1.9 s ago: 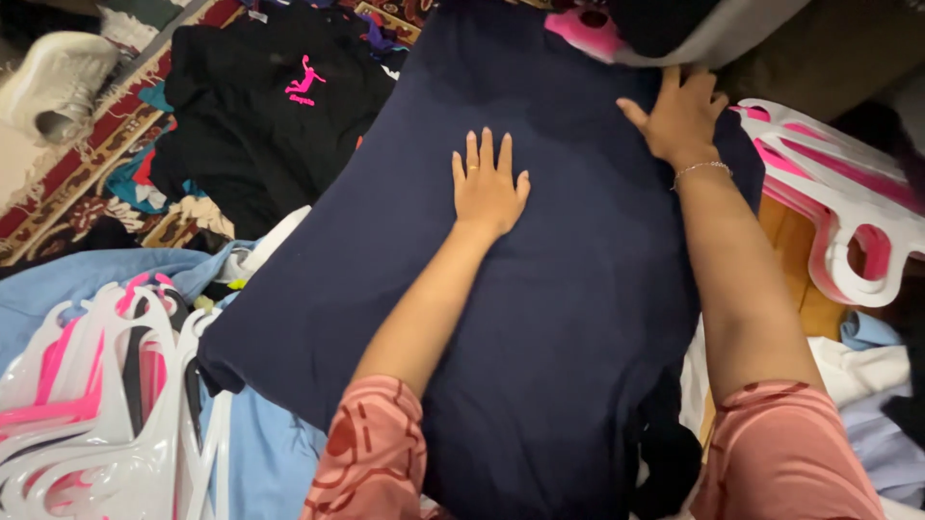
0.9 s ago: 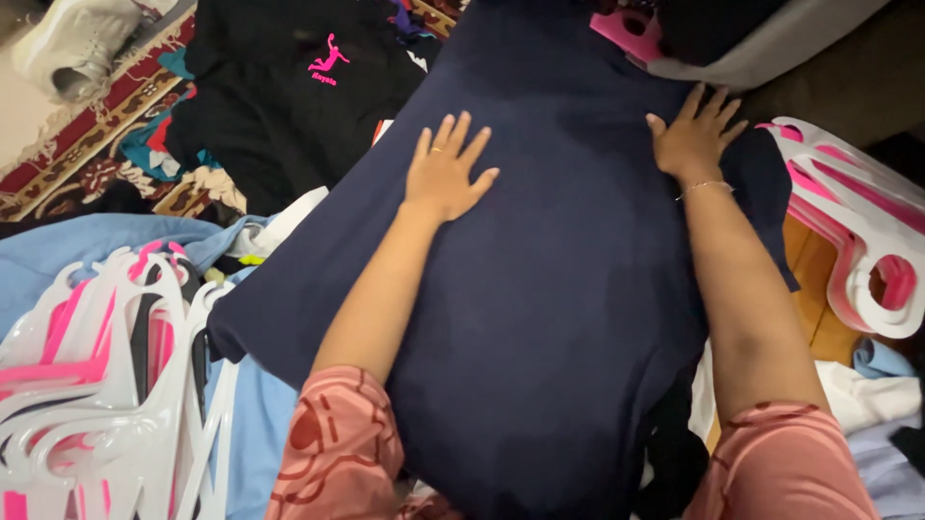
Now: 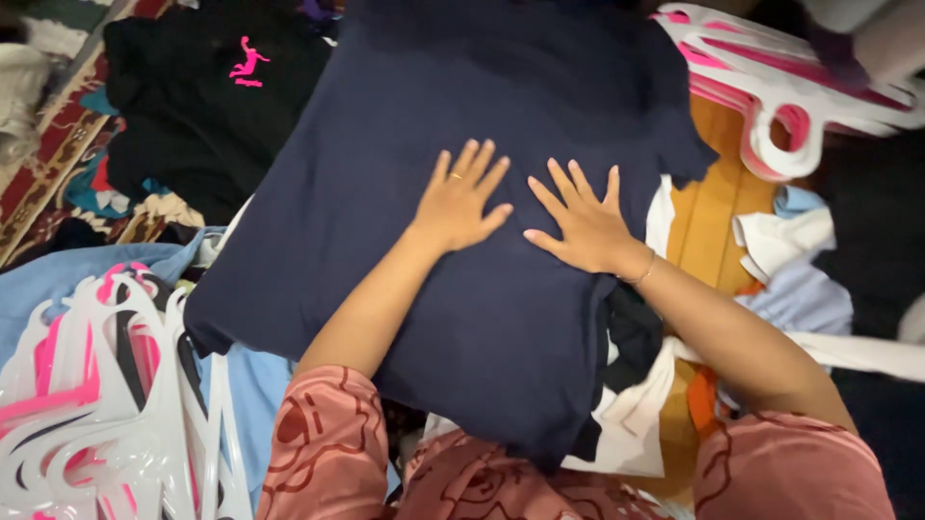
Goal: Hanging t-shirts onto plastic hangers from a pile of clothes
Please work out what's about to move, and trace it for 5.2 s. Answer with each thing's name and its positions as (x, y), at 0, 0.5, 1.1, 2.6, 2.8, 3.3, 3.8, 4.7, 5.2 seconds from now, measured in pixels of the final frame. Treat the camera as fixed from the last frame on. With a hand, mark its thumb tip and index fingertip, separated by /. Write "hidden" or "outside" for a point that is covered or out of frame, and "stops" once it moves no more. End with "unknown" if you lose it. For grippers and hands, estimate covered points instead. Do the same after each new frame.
navy t-shirt with gray print: (885, 412) (885, 412) (885, 412) (885, 412) (885, 412) (885, 412) outside outside outside
left hand: (505, 212)/(501, 162) (630, 280)/(644, 222) (779, 294)/(784, 276) outside outside outside outside outside outside
right hand: (530, 235)/(534, 183) (601, 368)/(612, 270) (747, 402)/(746, 341) outside outside outside outside outside outside

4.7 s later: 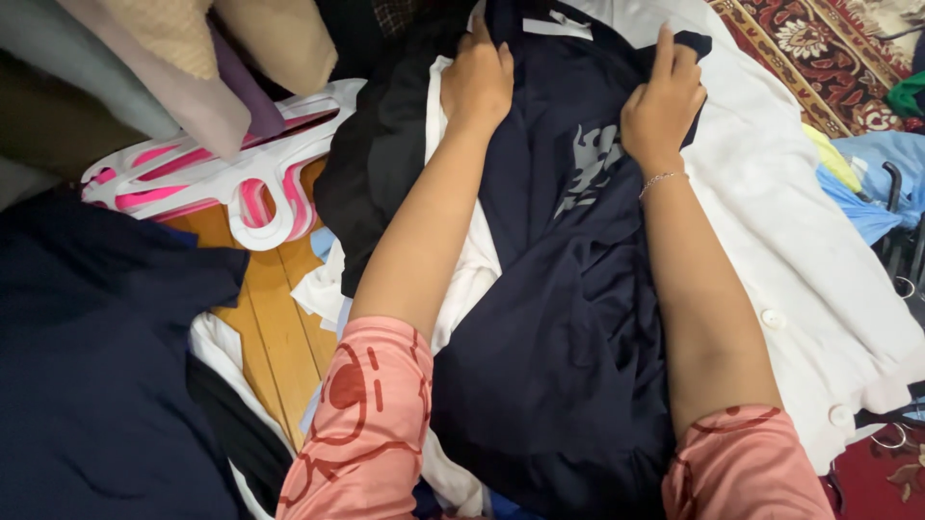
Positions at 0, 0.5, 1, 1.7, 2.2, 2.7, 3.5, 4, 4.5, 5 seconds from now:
navy t-shirt with gray print: (567, 260) (572, 275) (576, 357) (597, 361) (550, 397) (488, 411) (355, 371) (339, 381) (342, 348) (365, 375)
left hand: (503, 48)/(475, 7) (500, 52)/(487, 39) (534, 121)/(515, 99) (538, 174)/(521, 134) (438, 250)/(435, 220) (346, 301)/(342, 263) (163, 377)/(176, 357) (192, 371)/(169, 352) (162, 337)/(105, 308) (289, 303)/(272, 277)
right hand: (651, 88)/(665, 26) (652, 86)/(652, 68) (612, 155)/(655, 128) (636, 197)/(669, 185) (555, 243)/(573, 229) (474, 298)/(496, 279) (297, 362)/(305, 314) (337, 332)/(374, 290) (379, 269)/(399, 246) (386, 272)/(401, 242)

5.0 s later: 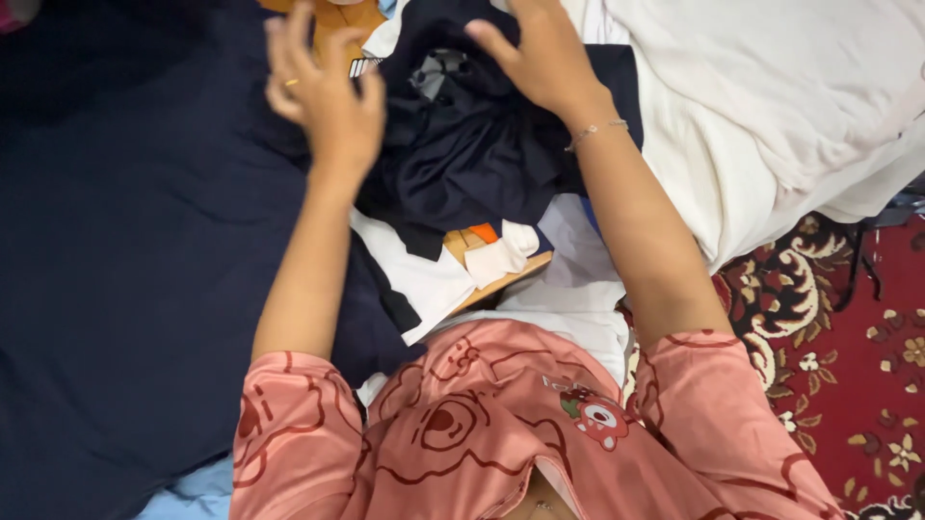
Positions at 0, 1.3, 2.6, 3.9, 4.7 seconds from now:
navy t-shirt with gray print: (455, 130) (478, 160) (478, 160) (477, 160) (475, 145)
white buttoned cardigan: (766, 94) (812, 192) (835, 180) (573, 166) (573, 166)
left hand: (373, 74)/(359, 37) (776, 293)/(789, 289) (795, 134)/(800, 105) (331, 89)/(317, 52) (293, 122)/(270, 90)
right hand: (479, 31)/outside (799, 170)/(819, 182) unknown

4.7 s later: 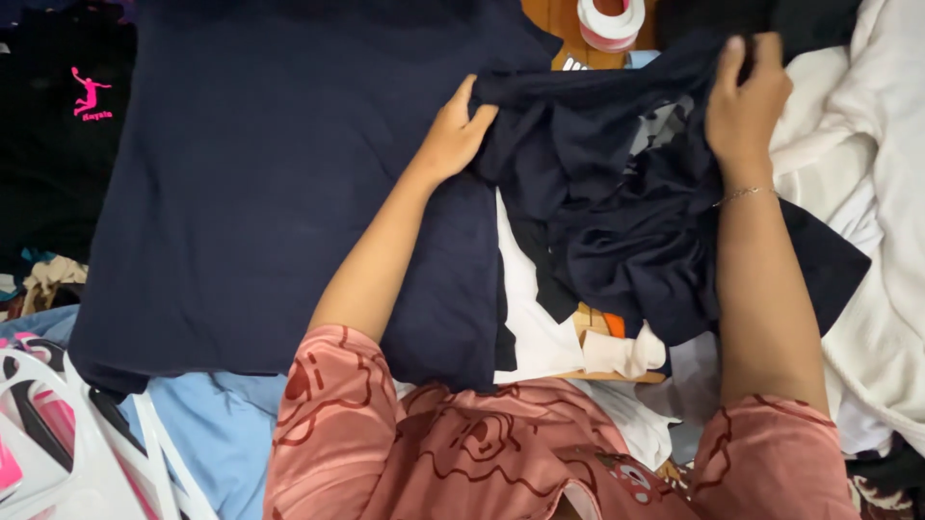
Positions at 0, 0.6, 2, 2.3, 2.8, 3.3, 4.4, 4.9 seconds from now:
navy t-shirt with gray print: (636, 195) (644, 227) (483, 202) (485, 201) (497, 189) (509, 186) (508, 233) (524, 226)
left hand: (491, 113)/(482, 82) (560, 187)/(555, 121) (362, 74)/(357, 114) (381, 118)/(381, 112) (329, 57)/(332, 54) (356, 71)/(372, 81) (495, 182)/(492, 141) (582, 41)/(597, 35)
right hand: (725, 52)/(731, 56) (609, 182)/(609, 133) (594, 156)/(583, 144) (590, 193)/(582, 166) (660, 95)/(662, 84) (697, 74)/(690, 66) (538, 190)/(530, 156) (631, 40)/(628, 38)

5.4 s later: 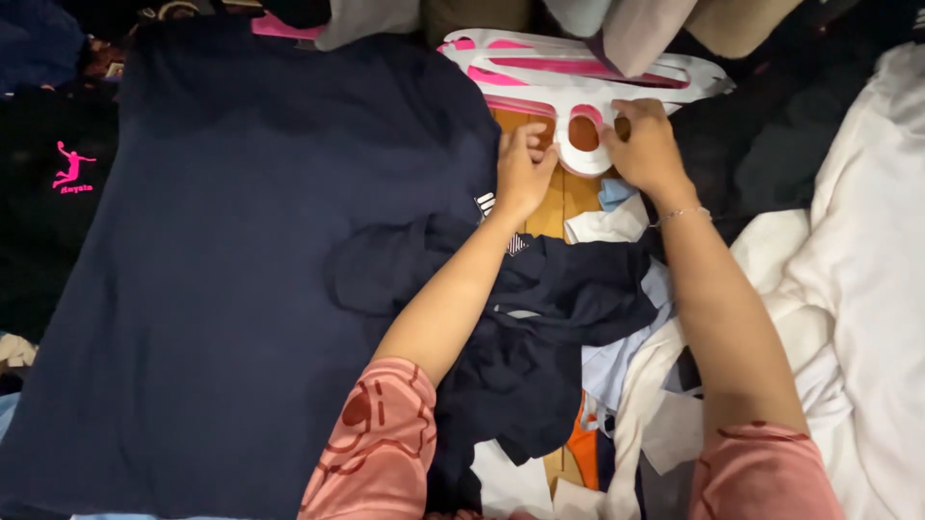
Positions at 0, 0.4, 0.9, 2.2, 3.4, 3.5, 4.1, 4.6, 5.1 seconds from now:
white plastic hanger: (585, 75) (581, 74) (587, 73) (480, 110) (502, 85) (501, 99) (500, 108) (532, 127) (538, 164)
left hand: (555, 148)/(542, 129) (558, 154)/(550, 120) (481, 114)/(449, 106) (423, 107)/(414, 62) (413, 96)/(396, 97) (407, 98)/(403, 103) (390, 110)/(414, 87) (402, 118)/(432, 140) (402, 232)/(412, 211)
right hand: (608, 131)/(615, 107) (602, 131)/(618, 121) (623, 122)/(626, 119) (527, 145)/(520, 134) (601, 103)/(599, 78) (598, 115)/(592, 93) (538, 168)/(568, 86) (567, 175)/(602, 88) (594, 198)/(597, 111)

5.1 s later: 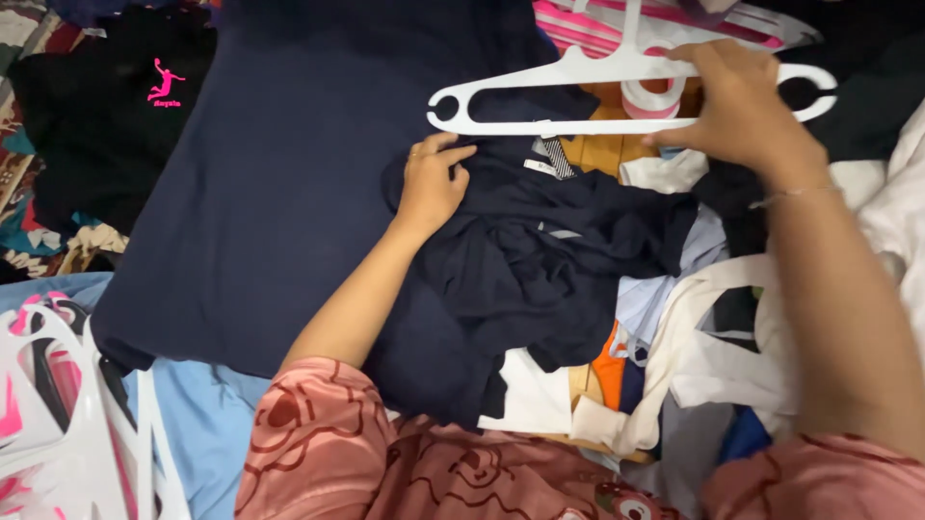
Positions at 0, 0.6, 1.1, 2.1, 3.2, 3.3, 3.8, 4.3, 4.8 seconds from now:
navy t-shirt with gray print: (528, 257) (535, 248) (539, 249) (535, 257) (534, 257) (533, 257) (530, 248) (507, 251) (511, 247)
white plastic hanger: (629, 87) (684, 115) (664, 118) (649, 131) (546, 139) (537, 138) (523, 118) (488, 119) (476, 108)
left hand: (460, 170)/(472, 150) (457, 146)/(473, 107) (471, 137)/(474, 93) (478, 154)/(481, 90) (499, 165)/(511, 91) (500, 164)/(511, 90) (528, 130)/(526, 68) (455, 127)/(444, 79) (440, 116)/(418, 70)
right hand: (659, 149)/(676, 58) (709, 178)/(749, 94) (703, 177)/(739, 101) (689, 189)/(723, 113) (570, 204)/(600, 139) (562, 199)/(589, 140) (541, 173)/(575, 115) (526, 175)/(539, 139) (558, 169)/(571, 193)

